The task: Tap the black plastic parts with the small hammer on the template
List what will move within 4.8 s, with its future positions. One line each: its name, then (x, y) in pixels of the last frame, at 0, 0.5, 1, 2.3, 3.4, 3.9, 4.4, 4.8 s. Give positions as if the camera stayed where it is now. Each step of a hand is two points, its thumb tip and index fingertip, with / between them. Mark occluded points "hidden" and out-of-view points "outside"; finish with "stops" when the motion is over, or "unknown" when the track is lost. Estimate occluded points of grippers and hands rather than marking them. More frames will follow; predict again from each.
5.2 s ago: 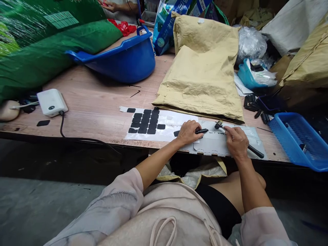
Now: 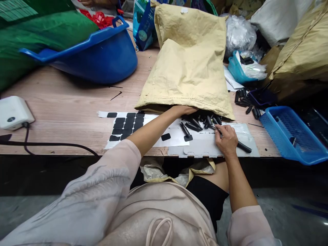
small hammer with black handle: (229, 137) (230, 138) (230, 137) (227, 161) (212, 163) (205, 156) (206, 156) (228, 152)
black plastic part: hidden (158, 119) (158, 119) (181, 141) (187, 140) stops
right hand: (217, 130)/(214, 125) (217, 130)/(215, 125) (218, 130)/(216, 125) (218, 151)/(214, 145) (205, 155)/(205, 143) (199, 150)/(195, 138) (201, 150)/(197, 138) (218, 142)/(216, 136)

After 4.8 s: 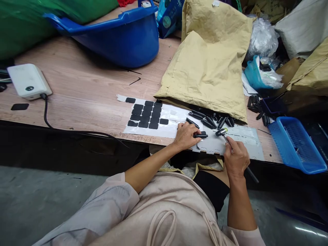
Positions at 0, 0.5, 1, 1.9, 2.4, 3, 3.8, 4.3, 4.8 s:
small hammer with black handle: (236, 153) (234, 150) (233, 149) (236, 149) (236, 149) (236, 149) (241, 155) (219, 150) (219, 148)
yellow sack with white lining: (191, 168) (191, 168) (191, 168) (185, 171) (187, 170) (189, 175) stops
black plastic part: (200, 136) (197, 171) hidden hidden hidden hidden hidden hidden hidden
left hand: (200, 139)/(200, 135) (196, 173)/(198, 171) (179, 166)/(177, 165) (168, 153)/(162, 154) (153, 155)/(150, 153) (157, 156)/(147, 165) (191, 131)/(192, 127) stops
right hand: (229, 143)/(227, 137) (227, 140)/(226, 135) (227, 140)/(226, 135) (198, 166)/(203, 180) (209, 168)/(210, 179) (208, 193)/(216, 203) (236, 147)/(236, 147) (213, 142)/(211, 131) (213, 141)/(212, 129)

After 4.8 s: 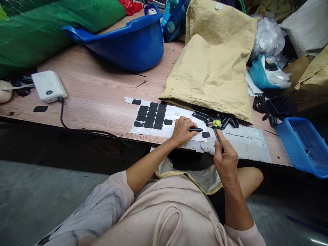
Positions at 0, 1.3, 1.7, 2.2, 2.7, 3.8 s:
small hammer with black handle: (223, 149) (216, 149) (223, 146) (231, 146) stops
left hand: (197, 132)/(198, 130) (197, 132)/(198, 130) (197, 132)/(198, 130) (201, 137)/(201, 134) (191, 169)/(195, 165) (196, 126)/(194, 124)
right hand: (217, 142)/(216, 130) (212, 142)/(209, 131) (218, 141)/(218, 130) (224, 141)/(220, 135) stops

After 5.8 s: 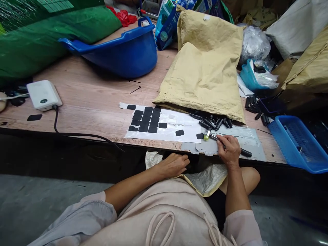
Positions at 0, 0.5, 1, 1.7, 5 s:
small hammer with black handle: (228, 144) (227, 144) (228, 144) (208, 149) (228, 142)
black plastic part: hidden (205, 125) (194, 129) (192, 129) hidden
left hand: (185, 171)/(184, 168) (203, 127)/(205, 123) (192, 131)/(192, 129) (192, 132)/(192, 130) (202, 152)/(224, 149)
right hand: (219, 140)/(216, 135) (219, 140)/(216, 136) (219, 139)/(217, 136) (203, 140)/(199, 132) (217, 139)/(215, 135)

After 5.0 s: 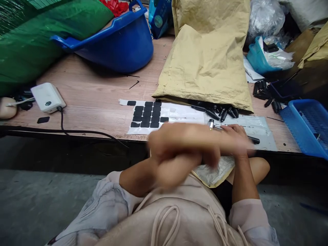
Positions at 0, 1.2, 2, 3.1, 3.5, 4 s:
small hammer with black handle: (234, 133) (234, 133) (214, 140) (235, 135) stops
black plastic part: hidden (196, 123) (195, 122) (197, 126) (196, 159) hidden
left hand: (204, 144)/(228, 141) (196, 125)/(196, 122) (197, 125)/(196, 123) (199, 130)/(198, 128) (194, 162)/(193, 161) (205, 158)/(208, 155)
right hand: (222, 130)/(220, 127) (223, 129)/(221, 127) (209, 133)/(203, 125) (225, 131)/(222, 127) stops

